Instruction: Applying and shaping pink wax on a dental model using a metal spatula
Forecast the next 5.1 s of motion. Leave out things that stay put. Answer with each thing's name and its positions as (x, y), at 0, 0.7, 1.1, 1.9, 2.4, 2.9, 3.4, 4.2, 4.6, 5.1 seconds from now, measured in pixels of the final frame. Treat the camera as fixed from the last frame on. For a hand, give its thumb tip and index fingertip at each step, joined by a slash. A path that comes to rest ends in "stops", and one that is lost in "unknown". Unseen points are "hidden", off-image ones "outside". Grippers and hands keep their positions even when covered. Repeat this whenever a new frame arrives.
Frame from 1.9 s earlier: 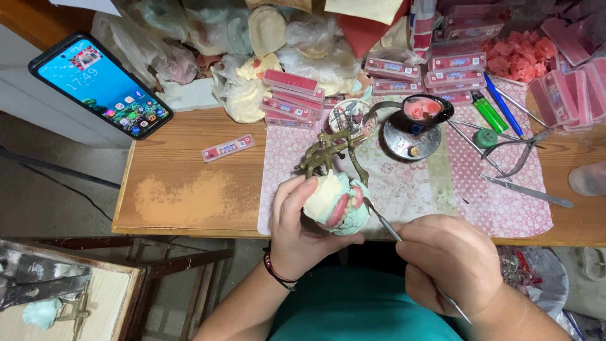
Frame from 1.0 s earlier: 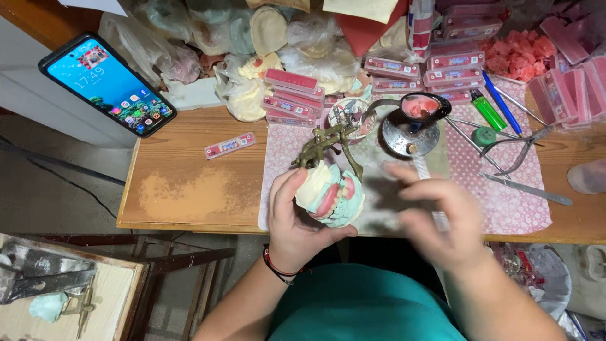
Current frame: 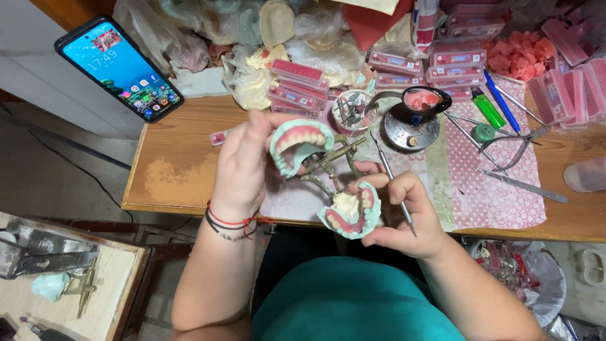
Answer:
metal wax spatula: (393, 185) (406, 173) (404, 171) (428, 178) (484, 112) (467, 128) (513, 143) (487, 124) (485, 143) (462, 166)
upper dental model with brass hinge bar: (302, 147) (303, 135) (334, 163) (241, 163) (179, 168) (178, 162) stops
lower dental model with brass articulator frame: (350, 211) (350, 216) (366, 237) (382, 228) (404, 183) (388, 195) (351, 212) (360, 164) (365, 172) (367, 172)
left hand: (255, 114)/(305, 116) (337, 150)/(322, 122) (363, 179)/(345, 131) (282, 160)/(276, 141) (200, 173)/(159, 162) (290, 205)/(241, 165) (363, 242)/(331, 166) (366, 190)/(337, 125) (373, 198)/(343, 136) (374, 202)/(346, 134)
right hand: (360, 238)/(394, 205) (383, 230)/(403, 183) (395, 174)/(400, 167) (422, 182)/(419, 173) (483, 149)/(495, 144) (466, 160)/(474, 158) (505, 141)/(487, 120) (499, 114)/(484, 118) (498, 136)/(479, 136) (468, 163)/(457, 158)

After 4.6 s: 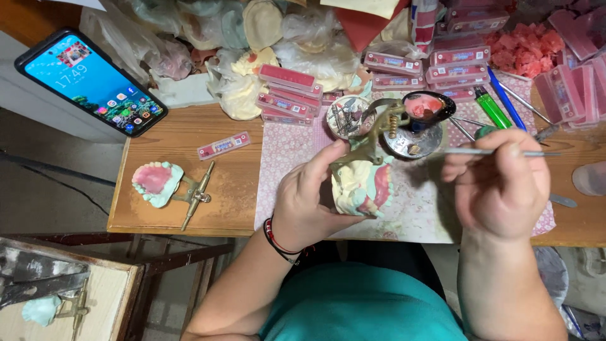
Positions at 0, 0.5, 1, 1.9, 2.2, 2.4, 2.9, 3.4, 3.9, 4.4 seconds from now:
metal wax spatula: (492, 152) (468, 178) (468, 181) (475, 186) (470, 186) (486, 174) (445, 181) (497, 132) (497, 135) (461, 168)
lower dental model with brass articulator frame: (362, 186) (364, 186) (362, 190) (359, 191) (355, 190) (342, 184) (337, 179) (342, 177) (355, 186) (363, 193)
left hand: (371, 213)/(336, 147) (373, 218)/(339, 146) (371, 228)/(336, 146) (366, 237)/(326, 152) (363, 236)/(324, 146) (353, 229)/(326, 144) (341, 224)/(320, 147) (353, 220)/(310, 131) (370, 225)/(327, 149) (376, 232)/(343, 147)
right hand: (507, 144)/(485, 143) (475, 176)/(462, 168) (474, 182)/(460, 173) (480, 188)/(466, 178) (479, 191)/(463, 179) (507, 177)/(474, 167) (471, 178)/(442, 173) (529, 130)/(501, 129) (512, 128)/(488, 127) (469, 163)/(449, 161)

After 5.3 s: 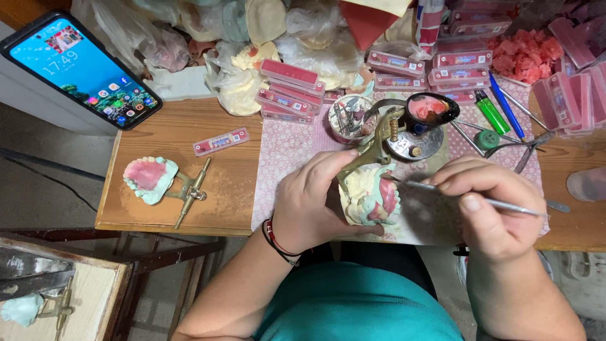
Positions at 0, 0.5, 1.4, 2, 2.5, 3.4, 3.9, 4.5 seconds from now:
metal wax spatula: (464, 195) (501, 132) (475, 174) (455, 201) (449, 219) (506, 134) (446, 200) (437, 217)
lower dental model with brass articulator frame: (368, 194) (373, 194) (372, 195) (371, 193) (368, 194) (354, 179) stops
left hand: (384, 232)/(351, 155) (388, 232)/(349, 166) (371, 209)/(352, 169) (373, 206)/(351, 166) (381, 220)/(347, 165) (367, 215)/(331, 153) (364, 218)/(331, 150) (363, 217)/(329, 148)
right hand: (467, 197)/(448, 190) (528, 124)/(494, 122) (473, 167)/(448, 164) (443, 195)/(424, 187) (437, 218)/(417, 205) (520, 127)/(494, 124) (436, 199)/(415, 188) (427, 218)/(406, 206)

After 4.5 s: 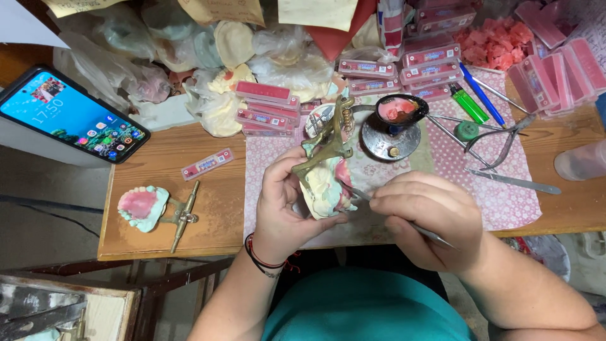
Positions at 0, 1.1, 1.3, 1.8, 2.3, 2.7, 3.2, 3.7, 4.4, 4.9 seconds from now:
metal wax spatula: (402, 218) (467, 145) (433, 183) (404, 226) (413, 228) (473, 127) (471, 152) (407, 215) (479, 125) (465, 144)
lower dental model with brass articulator frame: (326, 187) (327, 183) (330, 191) (339, 192) (339, 193) (332, 183) (329, 185) (334, 184) (318, 185) (327, 188)
left hand: (342, 224)/(300, 161) (335, 218)/(312, 155) (337, 216)/(320, 160) (329, 216)/(332, 172) (329, 215)/(332, 174) (332, 219)/(304, 159) (332, 216)/(296, 147) (334, 215)/(298, 148) (332, 207)/(291, 150) (345, 211)/(298, 175)
right hand: (392, 220)/(374, 210) (479, 137)/(455, 137) (433, 180)/(414, 178) (393, 230)/(378, 213) (408, 225)/(390, 213) (487, 118)/(466, 119) (480, 145)/(458, 144) (398, 219)/(383, 207) (489, 114)/(467, 116) (477, 134)/(453, 135)

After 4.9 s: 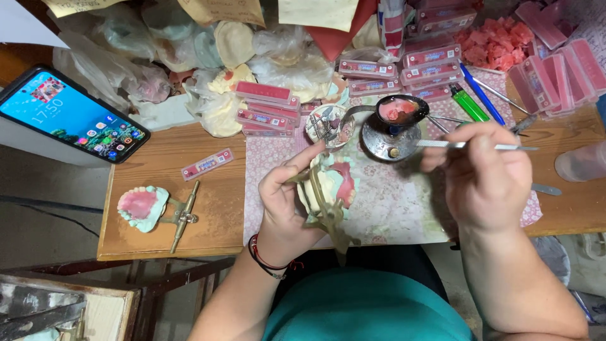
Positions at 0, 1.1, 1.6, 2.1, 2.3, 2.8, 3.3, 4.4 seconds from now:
metal wax spatula: (466, 145) (476, 120) (469, 131) (415, 181) (414, 185) (486, 157) (465, 123) (462, 174)
left hand: (345, 212)/(298, 175) (346, 206)/(304, 167) (339, 204)/(312, 171) (332, 192)/(320, 172) (329, 191)/(321, 173) (322, 188)/(322, 161) (325, 186)/(315, 158) (325, 185)/(314, 156)
right hand: (478, 135)/(454, 136) (492, 110)/(469, 111) (479, 122)/(457, 124) (410, 179)/(395, 177) (407, 185)/(392, 181) (466, 147)/(446, 145) (478, 115)/(459, 114) (440, 166)/(420, 160)

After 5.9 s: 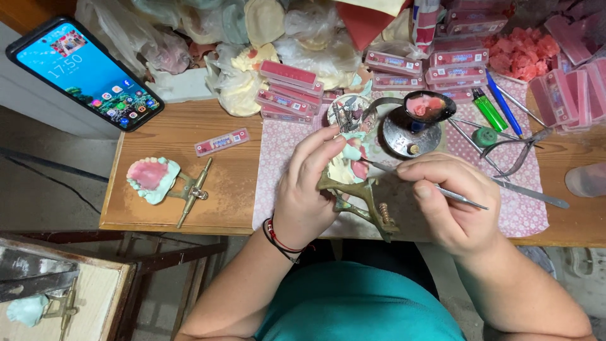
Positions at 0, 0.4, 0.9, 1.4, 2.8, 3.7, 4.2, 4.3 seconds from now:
metal wax spatula: (426, 185) (423, 208) (500, 136) (498, 145) (422, 212) (434, 212) (495, 139) (499, 141)
left hand: (355, 178)/(339, 142) (351, 173)/(341, 143) (351, 174)/(336, 140) (351, 173)/(337, 137) (347, 169)/(341, 139) (352, 181)/(329, 139) stops
right hand: (421, 185)/(405, 176) (416, 208)/(400, 198) (511, 129)/(490, 125) (509, 141)/(487, 137) (418, 211)/(400, 202) (434, 217)/(415, 207) (504, 129)/(487, 129) (506, 130)/(489, 130)

